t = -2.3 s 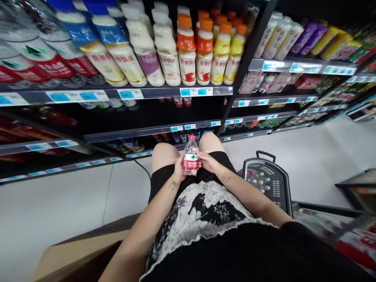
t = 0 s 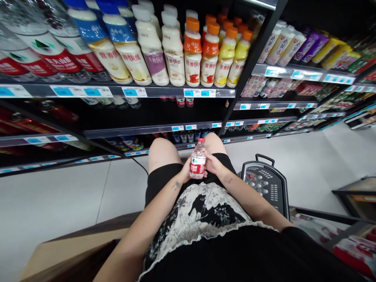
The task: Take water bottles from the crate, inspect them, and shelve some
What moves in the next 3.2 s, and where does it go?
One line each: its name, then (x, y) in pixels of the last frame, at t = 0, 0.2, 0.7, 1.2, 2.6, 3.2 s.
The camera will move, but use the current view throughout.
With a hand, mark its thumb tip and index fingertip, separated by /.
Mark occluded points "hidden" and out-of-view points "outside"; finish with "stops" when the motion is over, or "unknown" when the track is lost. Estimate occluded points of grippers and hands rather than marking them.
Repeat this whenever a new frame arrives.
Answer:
left hand: (193, 154)/(205, 166) (194, 155)/(204, 163) (195, 155)/(200, 154) stops

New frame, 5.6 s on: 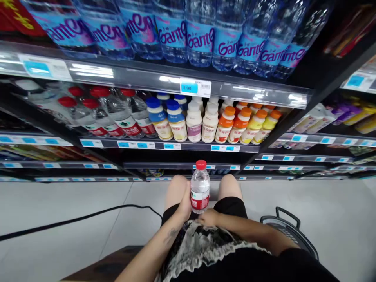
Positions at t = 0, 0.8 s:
small water bottle with red cap and red-white label: (200, 189) (206, 197)
left hand: (190, 179)/(206, 184) (202, 195)/(208, 198)

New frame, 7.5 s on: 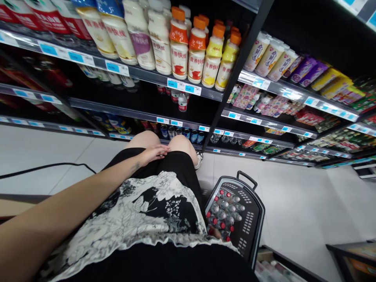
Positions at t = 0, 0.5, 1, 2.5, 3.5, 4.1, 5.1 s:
small water bottle with red cap and red-white label: hidden hidden (219, 207) (157, 145) (159, 146) (142, 144) (147, 161)
left hand: (170, 150)/(169, 149) (170, 149)/(168, 148) (163, 148)/(165, 147) (157, 164)/(161, 152) (159, 161)/(157, 149) (129, 156)/(157, 156) (136, 184)/(155, 178)

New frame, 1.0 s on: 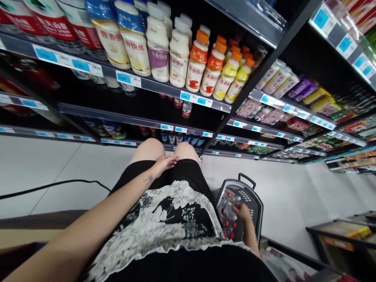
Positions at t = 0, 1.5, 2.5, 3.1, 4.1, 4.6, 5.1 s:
small water bottle with red cap and red-white label: (230, 208) (174, 156) (175, 157) (163, 158) (170, 174) (171, 173) (171, 169)
left hand: (178, 158)/(178, 157) (176, 176)/(176, 163) (177, 172)/(170, 159) (156, 172)/(176, 168) (166, 198)/(179, 189) (166, 198)/(178, 189) (170, 185)/(179, 181)
right hand: (232, 204)/(235, 211) (164, 163)/(169, 152) (166, 165)/(170, 155) (170, 169)/(166, 161) (176, 181)/(163, 174) (175, 180)/(164, 174) (173, 170)/(169, 168)

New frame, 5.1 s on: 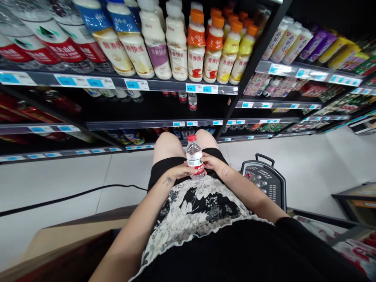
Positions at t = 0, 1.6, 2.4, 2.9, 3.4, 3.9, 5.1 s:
small water bottle with red cap and red-white label: (194, 158) (195, 153) (195, 154) (195, 154) (197, 156) (196, 149) hidden
left hand: (198, 172)/(204, 167) (202, 168)/(204, 159) (201, 170)/(204, 160) (200, 170)/(203, 162) (199, 170)/(204, 165) (189, 147)/(195, 155) (184, 158)/(183, 145)
right hand: (196, 159)/(192, 158) (190, 157)/(189, 151) (190, 160)/(191, 153) (191, 159)/(192, 152) (202, 142)/(197, 148) (204, 141)/(199, 143) unknown

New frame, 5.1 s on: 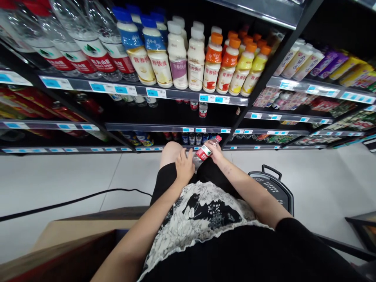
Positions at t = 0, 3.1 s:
left hand: (192, 163)/(191, 150) (155, 140)/(150, 139)

